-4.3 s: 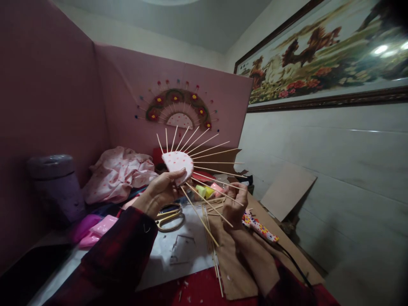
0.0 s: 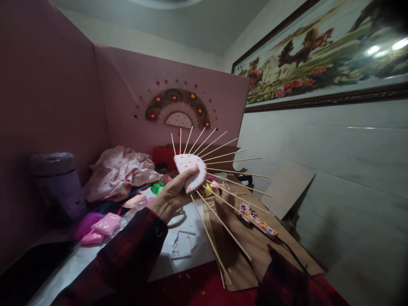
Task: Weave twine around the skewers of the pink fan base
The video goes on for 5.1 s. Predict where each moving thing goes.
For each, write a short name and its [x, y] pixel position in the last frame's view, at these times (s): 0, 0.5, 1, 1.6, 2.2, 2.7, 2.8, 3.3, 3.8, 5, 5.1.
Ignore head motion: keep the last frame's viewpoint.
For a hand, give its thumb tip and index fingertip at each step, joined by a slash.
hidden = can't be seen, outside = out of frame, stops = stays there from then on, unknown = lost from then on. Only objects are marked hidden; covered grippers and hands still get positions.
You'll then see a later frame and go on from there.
pink fan base with skewers: [191, 171] [190, 171] [182, 166] [165, 164] [167, 161] [170, 165] [168, 165] [166, 167] [171, 168] [201, 184] [200, 185]
jute twine: hidden [217, 187] [217, 185] [221, 183] [225, 182] [230, 181] [229, 181] [227, 183] [227, 182] [221, 185] [221, 186]
left hand: [200, 171]/[201, 171] [195, 170]/[198, 172] [188, 169]/[190, 168] [169, 166]/[171, 164] [169, 163]/[172, 167] [174, 168]/[177, 167] [172, 168]/[175, 167] [171, 171]/[175, 169] [174, 173]/[177, 170] [203, 183]/[211, 181] [201, 184]/[210, 181]

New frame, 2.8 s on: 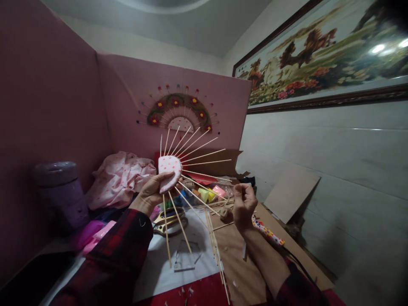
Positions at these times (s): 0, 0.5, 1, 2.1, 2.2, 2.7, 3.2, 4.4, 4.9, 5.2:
pink fan base with skewers: [170, 172] [168, 173] [173, 175] [204, 193] [202, 194] [195, 189] [174, 181] [205, 202] [205, 205] [200, 202]
jute twine: [233, 189] [230, 191] [230, 189] [224, 192] [224, 192] [231, 188] [231, 187] [223, 191] [226, 189] [227, 188]
left hand: [174, 176]/[177, 174] [173, 178]/[177, 176] [176, 180]/[179, 177] [206, 192]/[214, 190] [204, 193]/[213, 190] [197, 191]/[203, 186] [177, 184]/[183, 177] [207, 191]/[213, 192] [206, 192]/[214, 194] [202, 193]/[208, 192]

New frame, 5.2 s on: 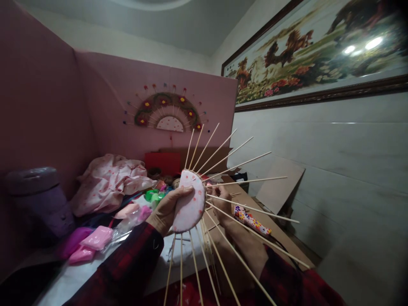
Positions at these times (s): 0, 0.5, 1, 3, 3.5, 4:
pink fan base with skewers: [190, 201] [172, 195] [166, 194] [183, 202] [181, 208] [180, 209]
jute twine: [217, 185] [219, 183] [224, 182] [204, 188] [209, 186] [214, 185]
left hand: [192, 191]/[197, 190] [177, 188]/[181, 185] [173, 190]/[176, 190] [187, 187]/[192, 191] [190, 196]/[193, 197] [190, 198]/[192, 190]

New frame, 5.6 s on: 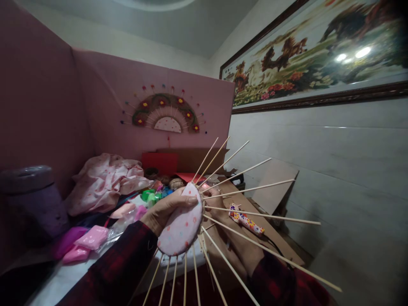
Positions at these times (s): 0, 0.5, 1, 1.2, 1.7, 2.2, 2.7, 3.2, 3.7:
pink fan base with skewers: [182, 220] [182, 214] [178, 176] [196, 183] [218, 182] stops
jute twine: hidden hidden [216, 203] [216, 203] [201, 188] [193, 191] [192, 191] [194, 192] [195, 193]
left hand: [197, 202]/[207, 193] [194, 193]/[196, 191] [168, 165]/[168, 162] [188, 172]/[187, 170] [211, 199]/[211, 188] [197, 195]/[196, 193] [198, 194]/[201, 192] stops

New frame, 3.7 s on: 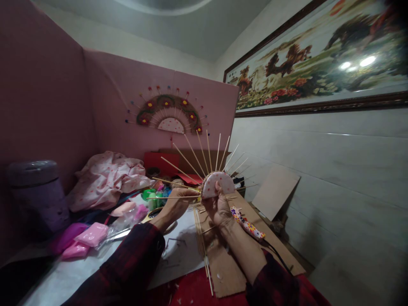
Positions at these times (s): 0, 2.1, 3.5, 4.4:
pink fan base with skewers: [218, 184] [229, 181] [234, 181] [235, 181]
jute twine: [196, 194] [183, 185] [204, 205] [197, 201]
left hand: [199, 198]/[202, 196] [175, 179]/[170, 184] [201, 209]/[204, 211] [190, 197]/[194, 198]
right hand: [236, 204]/[225, 205] [224, 180]/[221, 176] [231, 177]/[227, 175] [237, 176]/[229, 173]

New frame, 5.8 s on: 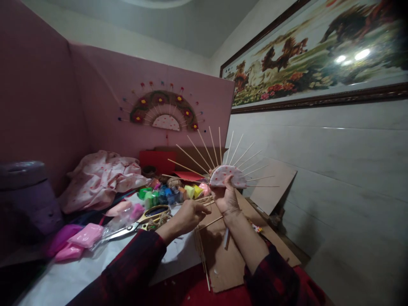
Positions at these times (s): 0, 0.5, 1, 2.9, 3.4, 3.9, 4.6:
pink fan base with skewers: [228, 177] [225, 177] [220, 179] [215, 181] [220, 176] [228, 175] [210, 181]
jute twine: [208, 207] [205, 203] [197, 190] [188, 185] [184, 187] [175, 183] [187, 193]
left hand: [204, 215]/[212, 213] [200, 214]/[205, 214] [201, 190]/[201, 188] [187, 187]/[188, 188] [181, 187]/[181, 187] [174, 182]/[173, 183] [188, 198]/[186, 203]
right hand: [229, 172]/[220, 170] [227, 173]/[218, 169] [224, 175]/[214, 173] [201, 184]/[199, 189] [210, 181]/[209, 186] [221, 178]/[222, 182] [203, 184]/[195, 186]

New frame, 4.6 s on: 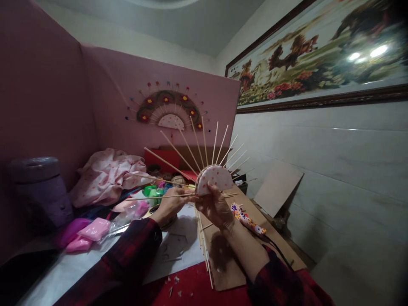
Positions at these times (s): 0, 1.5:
left hand: [192, 196]/[190, 201] [194, 187]/[195, 188]
right hand: [208, 183]/[199, 185] [231, 216]/[225, 213]

